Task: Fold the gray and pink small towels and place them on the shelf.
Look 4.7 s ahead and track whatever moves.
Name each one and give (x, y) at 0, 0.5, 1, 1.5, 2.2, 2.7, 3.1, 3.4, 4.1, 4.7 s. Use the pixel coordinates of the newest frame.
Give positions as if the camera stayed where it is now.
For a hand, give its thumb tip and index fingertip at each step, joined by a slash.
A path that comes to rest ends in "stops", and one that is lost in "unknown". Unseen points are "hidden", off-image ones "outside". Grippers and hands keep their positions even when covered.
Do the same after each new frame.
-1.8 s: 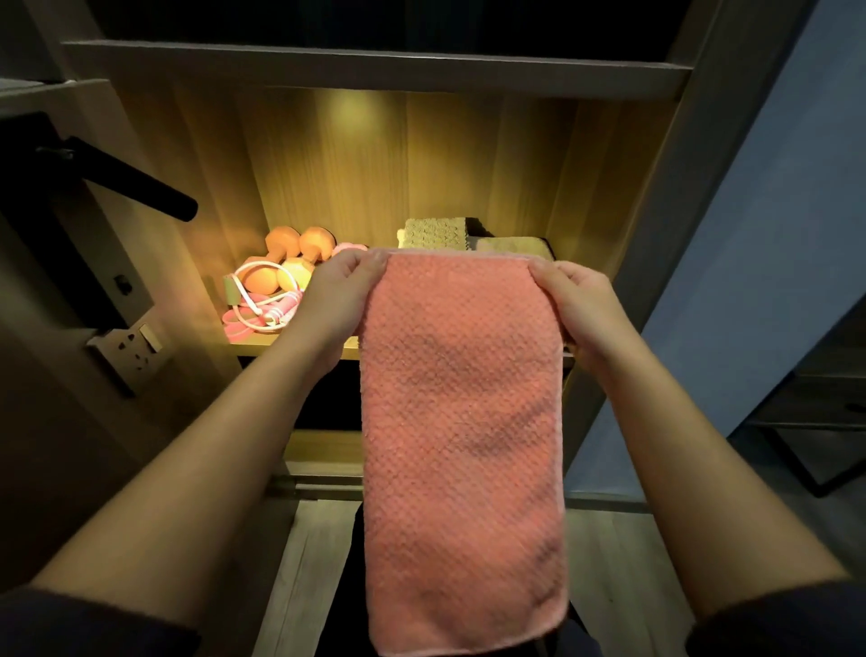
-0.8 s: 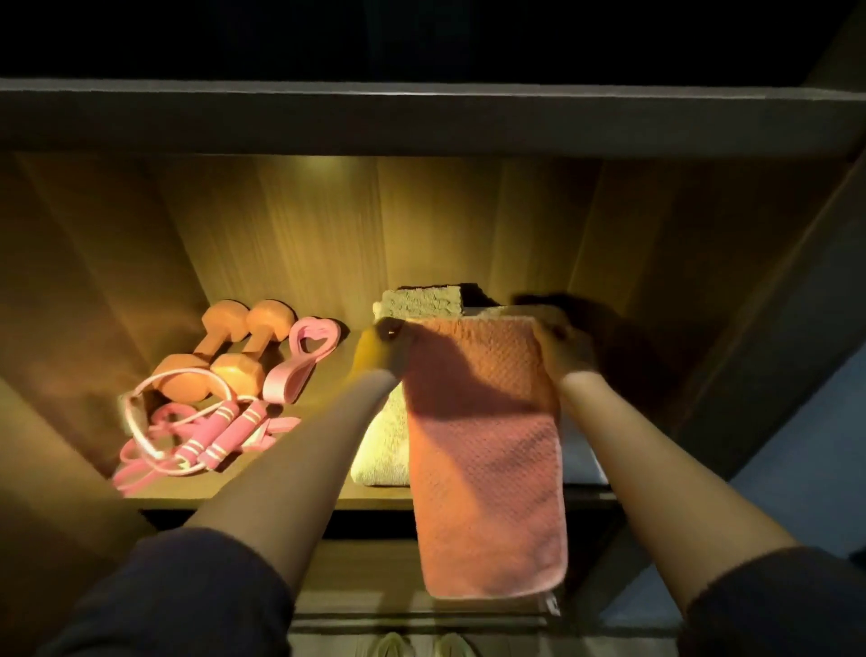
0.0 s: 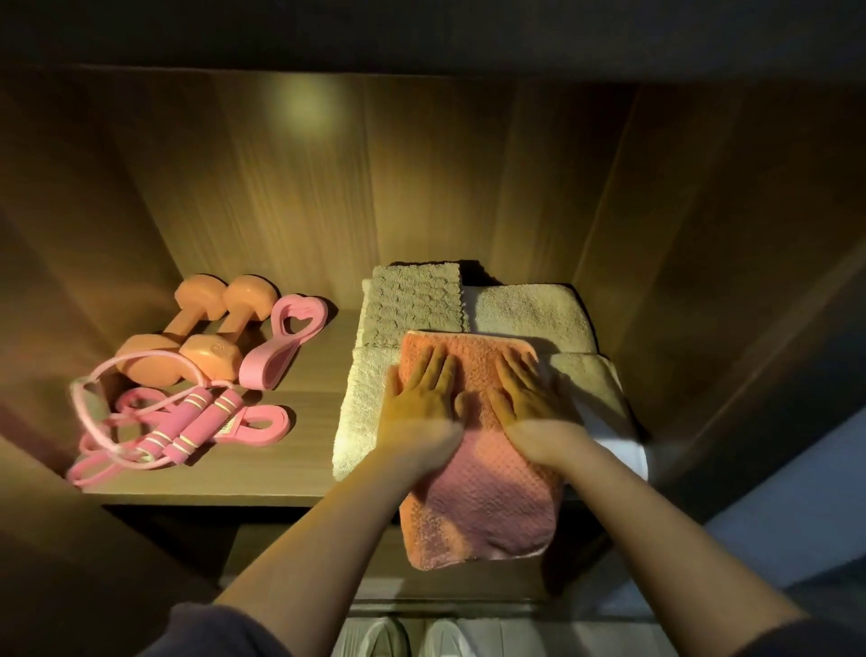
pink small towel: (479, 454) (477, 446) (478, 447) (485, 480) (495, 478) (490, 474) (488, 476) (493, 496) (489, 429) (475, 384)
left hand: (467, 389)/(451, 349) (417, 463)/(408, 430) (432, 523)/(419, 518) (423, 582)/(394, 516) (423, 572)/(424, 554) (423, 572)/(425, 556) (434, 588)/(416, 556) (421, 608)/(413, 556) (415, 441)/(418, 442) (411, 330)/(407, 349)
right hand: (490, 388)/(498, 351) (555, 454)/(556, 441) (530, 515)/(533, 499) (557, 552)/(570, 504) (582, 581)/(569, 530) (561, 560)/(576, 504) (564, 579)/(555, 569) (596, 599)/(577, 554) (577, 423)/(560, 416) (540, 332)/(538, 345)

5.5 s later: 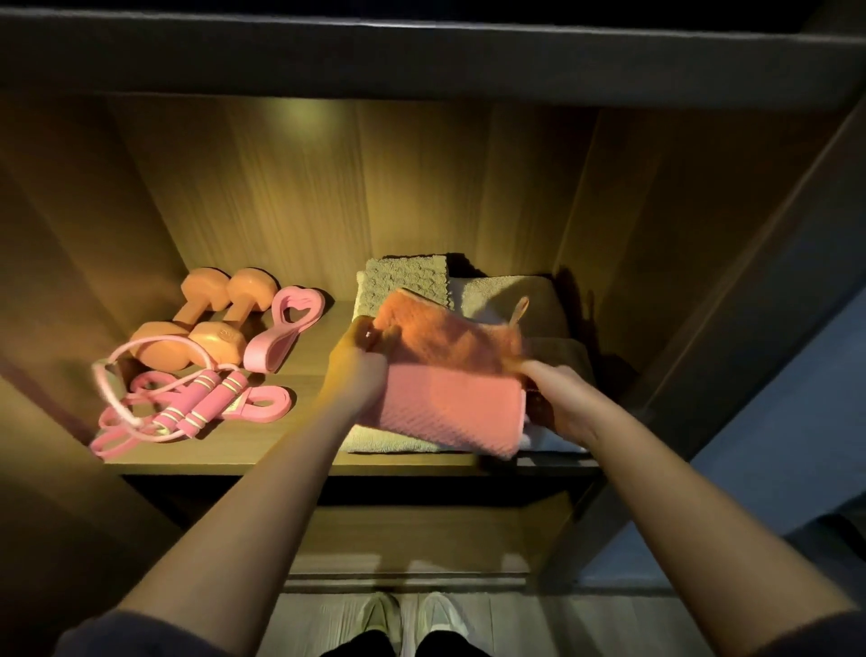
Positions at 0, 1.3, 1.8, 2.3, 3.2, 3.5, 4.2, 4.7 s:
pink small towel: (447, 375) (431, 632) (374, 603) (510, 640) (434, 652) (453, 630) (438, 652) (405, 612)
left hand: (395, 327)/(383, 320) outside/(350, 636) (289, 499)/(299, 486) (227, 616)/(246, 638) (351, 619)/(350, 647) outside/(341, 616) outside/(305, 645) (271, 639)/(299, 605)
right hand: (496, 362)/(493, 376) (502, 459)/(490, 471) (437, 538)/(433, 549) (578, 548)/(571, 504) (534, 567)/(530, 537) (543, 573)/(520, 567) (529, 564)/(513, 558) (482, 626)/(494, 575)

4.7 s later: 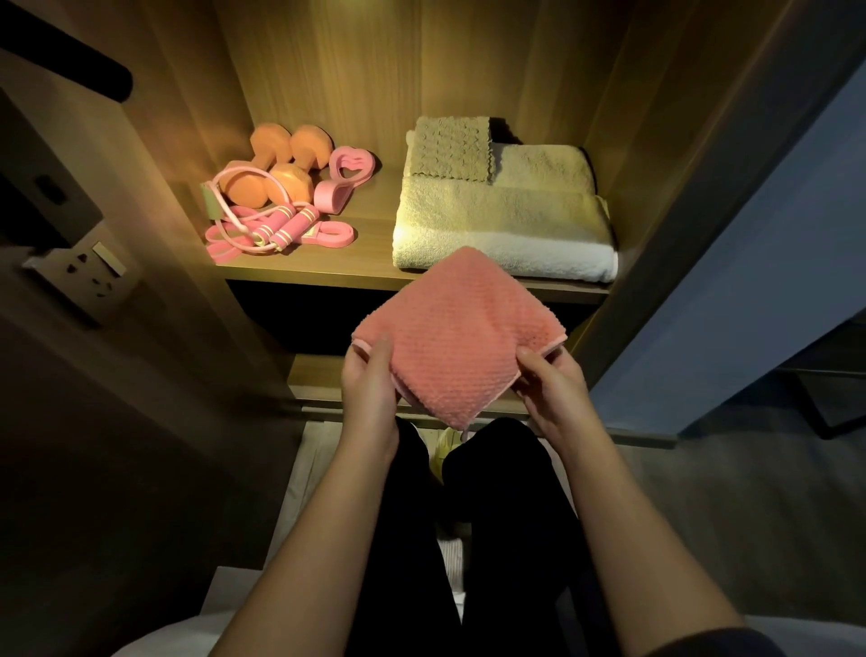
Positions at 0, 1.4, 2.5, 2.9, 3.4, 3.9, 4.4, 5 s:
pink small towel: (459, 335) (465, 386) (436, 368) (431, 348) (453, 326) (513, 205) (505, 216) (498, 215)
left hand: (376, 328)/(388, 323) (434, 372)/(423, 347) (412, 321)/(397, 322) (398, 325)/(404, 334) (409, 295)/(402, 292) (463, 182)/(468, 179) (460, 199)/(439, 144) (485, 212)/(467, 184)
right hand: (510, 351)/(520, 328) (481, 326)/(479, 328) (483, 356)/(487, 328) (498, 355)/(498, 336) (537, 321)/(538, 311) (569, 232)/(573, 223) (547, 257)/(526, 258) (552, 215)/(522, 211)

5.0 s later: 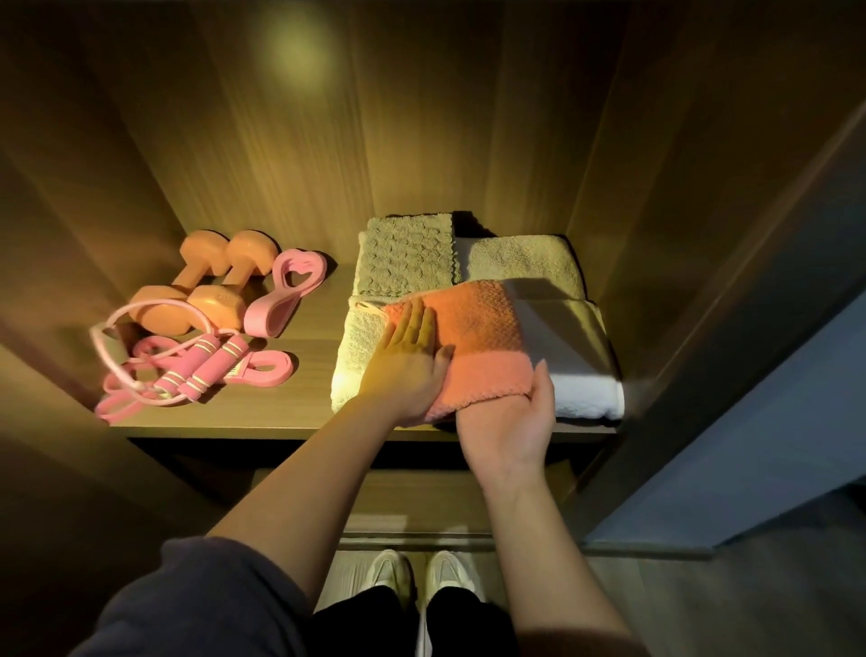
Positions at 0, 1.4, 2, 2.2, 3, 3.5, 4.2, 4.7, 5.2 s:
pink small towel: (463, 348) (466, 338) (469, 342) (472, 341) (480, 343) (480, 351) (466, 347) (465, 342) (450, 333)
left hand: (447, 342)/(425, 304) (452, 320)/(440, 292) (458, 336)/(440, 299) (462, 329)/(450, 291) (464, 339)/(444, 302) (460, 310)/(458, 280) (421, 354)/(415, 367) unknown
right hand: (531, 357)/(494, 342) (496, 336)/(490, 331) (508, 343)/(500, 331) (510, 341)/(499, 325) (488, 335)/(479, 332) (538, 352)/(507, 337) (518, 358)/(504, 340) (548, 357)/(520, 337) (517, 329)/(490, 315)

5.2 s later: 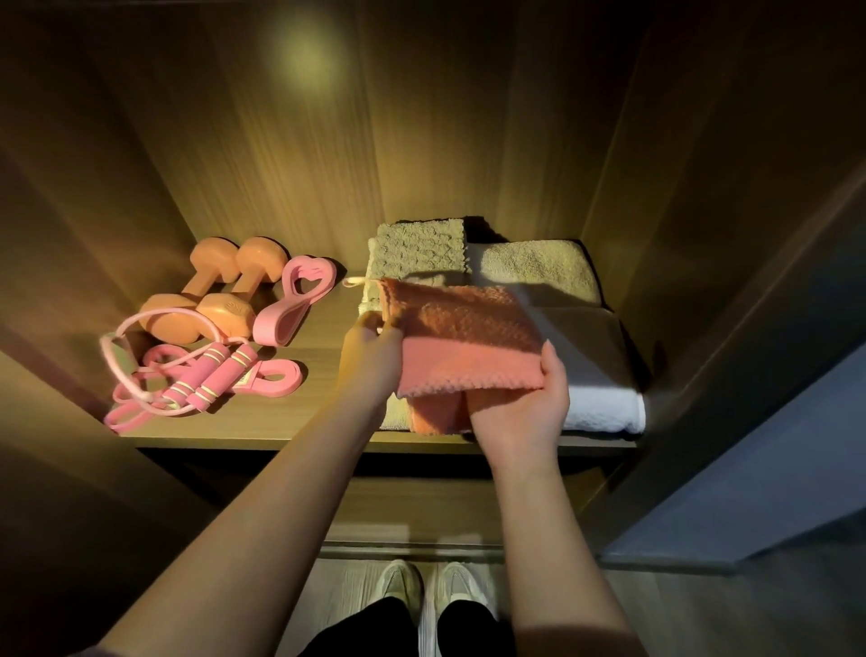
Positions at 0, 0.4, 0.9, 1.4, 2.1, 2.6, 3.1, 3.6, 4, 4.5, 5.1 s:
pink small towel: (464, 344) (472, 343) (474, 361) (475, 360) (470, 342) (466, 360) (466, 364) (409, 541) (389, 635) (449, 487) (547, 329)
left hand: (400, 318)/(405, 322) (409, 326)/(413, 331) (411, 354)/(409, 346) (412, 321)/(410, 320) (415, 292)/(397, 299) (461, 344)/(438, 305) (423, 344)/(379, 325) (354, 450)/(352, 421) (302, 483)/(324, 459) (386, 450)/(382, 439) (495, 338)/(492, 318)
right hand: (534, 340)/(505, 325) (548, 342)/(513, 323) (537, 369)/(506, 368) (554, 347)/(559, 362) (514, 308)/(537, 312) (476, 349)/(488, 310) (501, 332)/(521, 321) (467, 457)/(457, 435) (464, 474)/(443, 477) (510, 475)/(506, 454) (612, 346)/(613, 347)

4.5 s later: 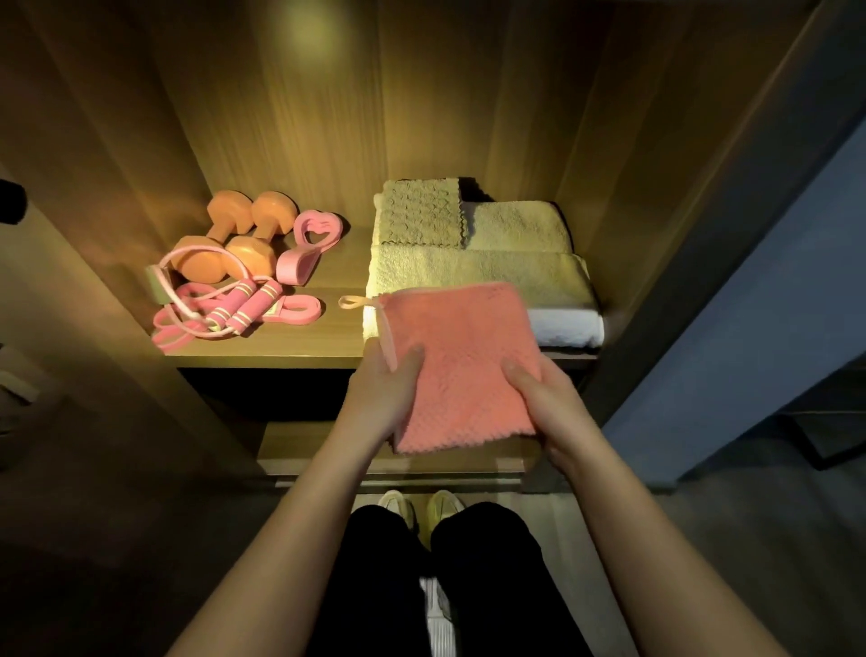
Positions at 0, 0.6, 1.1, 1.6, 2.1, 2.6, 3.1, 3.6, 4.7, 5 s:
pink small towel: (460, 364) (530, 261) (539, 273) (532, 270) (538, 261) stops
gray textured small towel: (422, 213) (422, 213) (422, 213) (422, 213) (422, 213) (422, 213) (422, 213) (422, 213) (415, 203) (414, 235)
left hand: (415, 335)/(406, 337) (488, 272)/(485, 256) (495, 260)/(495, 267) (507, 283)/(506, 270) (505, 282)/(491, 251) (505, 289)/(489, 261) (394, 251)/(380, 226) (404, 238)/(397, 199) (400, 204)/(411, 207) (384, 221)/(393, 222)
right hand: (505, 355)/(501, 345) (579, 273)/(580, 276) (593, 286)/(589, 291) (540, 277)/(547, 300) (531, 271)/(537, 247) (531, 275)/(533, 248) (450, 252)/(443, 208) (436, 231)/(419, 202) (439, 193)/(454, 187) (441, 212)/(441, 223)

